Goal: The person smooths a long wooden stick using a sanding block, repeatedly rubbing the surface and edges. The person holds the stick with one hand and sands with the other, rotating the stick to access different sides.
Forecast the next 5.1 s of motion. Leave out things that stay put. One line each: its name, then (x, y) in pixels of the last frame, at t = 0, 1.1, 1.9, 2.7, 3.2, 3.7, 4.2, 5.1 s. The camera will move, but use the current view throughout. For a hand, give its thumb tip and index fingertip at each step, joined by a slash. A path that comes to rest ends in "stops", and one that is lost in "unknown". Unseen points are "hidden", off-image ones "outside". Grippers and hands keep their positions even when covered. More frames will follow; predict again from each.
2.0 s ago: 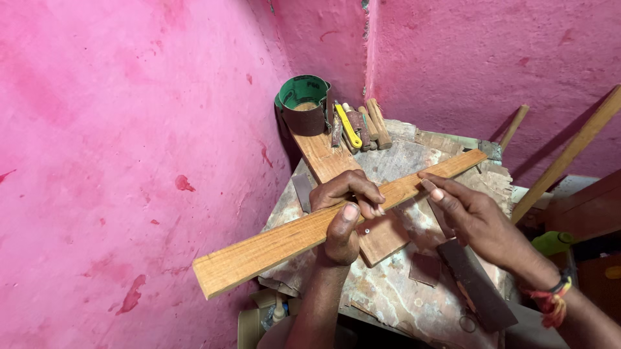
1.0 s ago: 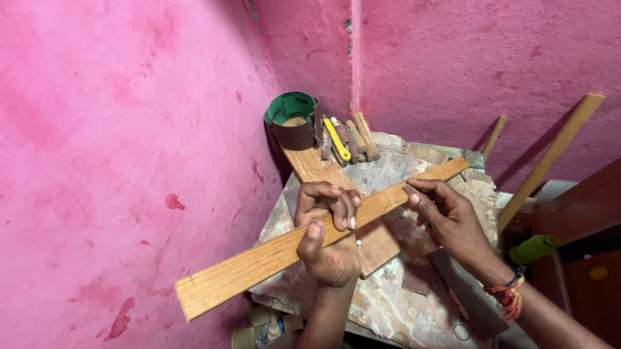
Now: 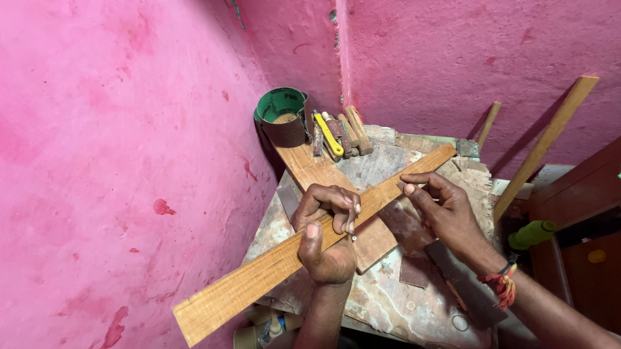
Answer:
small brown sanding block: (407, 188) (386, 198) (391, 195) (388, 194) (394, 191) (431, 183) (416, 183) (395, 186)
left hand: (315, 225)/(345, 205) (316, 226)/(346, 215) (315, 223)/(345, 213) (312, 218)/(343, 212) (309, 217)/(340, 211) (311, 215)/(340, 210) (308, 214)/(338, 209) (314, 218)/(344, 212)
right hand: (409, 191)/(402, 182) (398, 203)/(389, 188) (401, 203)/(390, 188) (398, 202)/(391, 185) (402, 204)/(393, 184) (430, 185)/(435, 182) (437, 182)/(444, 170) (400, 195)/(394, 181)

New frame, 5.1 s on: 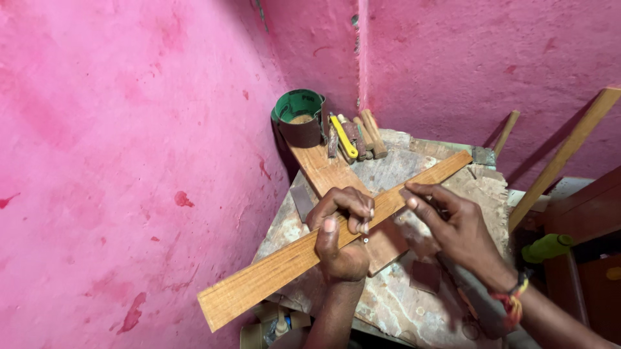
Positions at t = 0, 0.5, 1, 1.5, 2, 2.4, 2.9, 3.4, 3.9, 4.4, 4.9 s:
right hand: (413, 205)/(407, 191) (421, 202)/(416, 194) (415, 201)/(409, 193) (412, 207)/(405, 191) (418, 212)/(413, 201) (419, 208)/(414, 196) (427, 206)/(424, 198) (419, 207)/(415, 191) (410, 205)/(401, 192) (421, 203)/(418, 192) (415, 202)/(408, 190)

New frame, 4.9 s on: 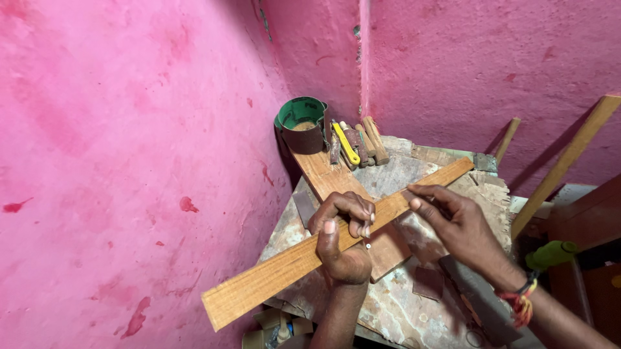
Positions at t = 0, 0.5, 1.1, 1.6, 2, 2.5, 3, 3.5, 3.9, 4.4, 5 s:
long flat wooden stick: (347, 234) (341, 231) (345, 232) (359, 234) (364, 236) (354, 230) stops
small brown sanding block: (411, 198) (409, 199) (419, 194) (421, 199) (425, 192) (419, 199) (420, 204) (424, 198) (434, 197) (431, 196) (419, 193)
left hand: (332, 221)/(359, 218) (328, 217)/(357, 214) (331, 219)/(360, 216) (352, 224)/(378, 220) (355, 224)/(380, 222) (346, 220)/(371, 218) (336, 216)/(364, 215) (336, 216)/(362, 213) (334, 214)/(362, 214) (339, 215)/(366, 213) (339, 217)/(364, 216)
right hand: (419, 203)/(411, 192) (415, 208)/(409, 192) (425, 205)/(421, 193) (427, 205)/(420, 192) (431, 202)/(422, 192) (428, 207)/(423, 199) (429, 205)/(421, 193) (433, 210)/(425, 202) (438, 209)/(432, 201) (444, 206)/(438, 202) (420, 209)/(417, 188)

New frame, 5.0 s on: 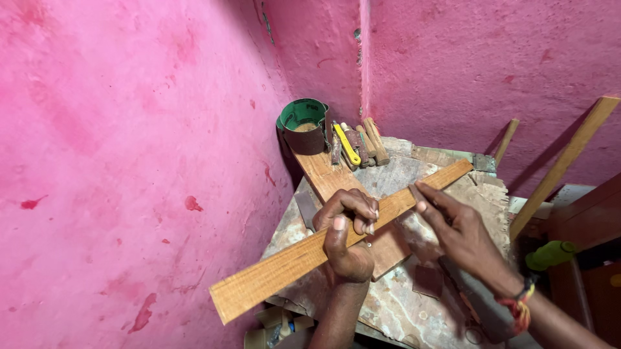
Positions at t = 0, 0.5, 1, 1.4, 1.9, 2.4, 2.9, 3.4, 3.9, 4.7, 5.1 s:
long flat wooden stick: (353, 229) (356, 230) (355, 234) (352, 228) (350, 228) (348, 210) (370, 192) (409, 177) (482, 191) (526, 217) (554, 228)
small brown sanding block: (418, 195) (443, 177) (435, 185) (424, 197) (450, 179) (483, 162) (520, 167) (590, 172) (554, 160) (554, 176) (545, 174)
left hand: (341, 218)/(366, 217) (342, 221)/(368, 219) (341, 222)/(366, 219) (328, 220)/(357, 217) (324, 223)/(353, 218) (325, 196)/(343, 193) (348, 185)/(361, 181) (323, 182)/(347, 178) (395, 194)/(412, 191) (491, 306)/(491, 217) (469, 289)/(484, 254)
right hand: (420, 210)/(416, 190) (449, 185)/(440, 171) (444, 193)/(433, 179) (436, 214)/(429, 196) (454, 187)/(450, 173) (484, 167)/(484, 152) (534, 161)/(511, 160) (589, 165)/(577, 164) (573, 160)/(554, 162) (586, 164)/(566, 156) (561, 153)/(555, 152)

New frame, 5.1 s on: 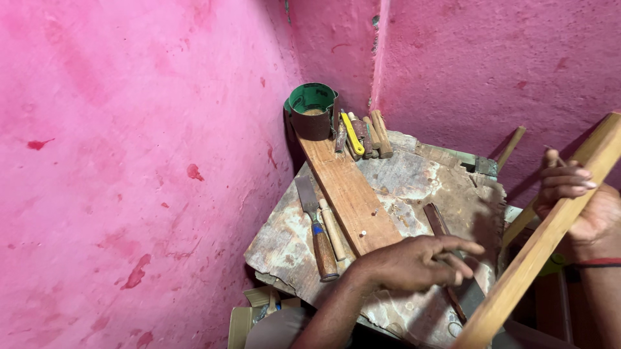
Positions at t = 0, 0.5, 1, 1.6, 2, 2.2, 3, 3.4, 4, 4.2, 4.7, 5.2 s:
long flat wooden stick: (548, 233) (464, 222) (407, 241) (417, 241) (408, 254) (401, 240) (397, 245) (374, 261) (352, 263) (346, 264) (348, 297) (347, 340)
small brown sanding block: (546, 179) (447, 194) (388, 231) (395, 216) (380, 238) (375, 228) (357, 235) (355, 244) (405, 204) (415, 210) (377, 252) outside
left hand: (458, 279)/(477, 249) (424, 197)/(424, 206) (374, 160)/(394, 170) (395, 162)/(399, 140) (381, 150)/(377, 117) (382, 152)/(378, 117) (358, 127)/(329, 98) (347, 129)/(335, 108) (291, 136)/(318, 120) (290, 137)/(308, 127) (289, 146)/(303, 138) (276, 168)/(288, 154)
right hand: (565, 159)/(559, 157) (465, 194)/(444, 192) (402, 234)/(381, 241) (404, 217)/(382, 220) (399, 236)/(370, 236) (387, 221)/(361, 227) (377, 230)/(349, 237) (370, 250)/(346, 262) (400, 210)/(397, 208) (422, 197)/(403, 189) (388, 259)/(379, 242) outside

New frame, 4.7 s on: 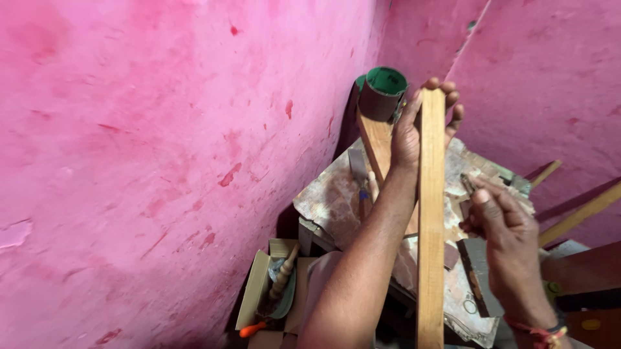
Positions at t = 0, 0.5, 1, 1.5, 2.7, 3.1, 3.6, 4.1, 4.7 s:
long flat wooden stick: (431, 228) (429, 256) (436, 247) (451, 238) (436, 221) (435, 217) (435, 213) (439, 222) (435, 214)
small brown sanding block: (472, 194) (471, 284) (453, 265) (463, 170) (443, 104) (439, 121) (435, 105) (496, 160) (468, 184)
left hand: (419, 93)/(434, 89) (419, 102)/(432, 93) (427, 99)/(440, 83) (437, 104)/(453, 86) (416, 98)/(429, 86) (415, 97)/(427, 85) (412, 97)/(426, 85) (439, 97)/(440, 92) (436, 111)/(437, 86)
right hand: (484, 199)/(474, 188) (475, 266)/(465, 272) (447, 270)/(452, 257) (463, 171)/(472, 171) (439, 103)/(453, 105) (435, 115)/(448, 116) (433, 109)/(448, 112) (493, 161)/(500, 160) (473, 174)/(474, 172)

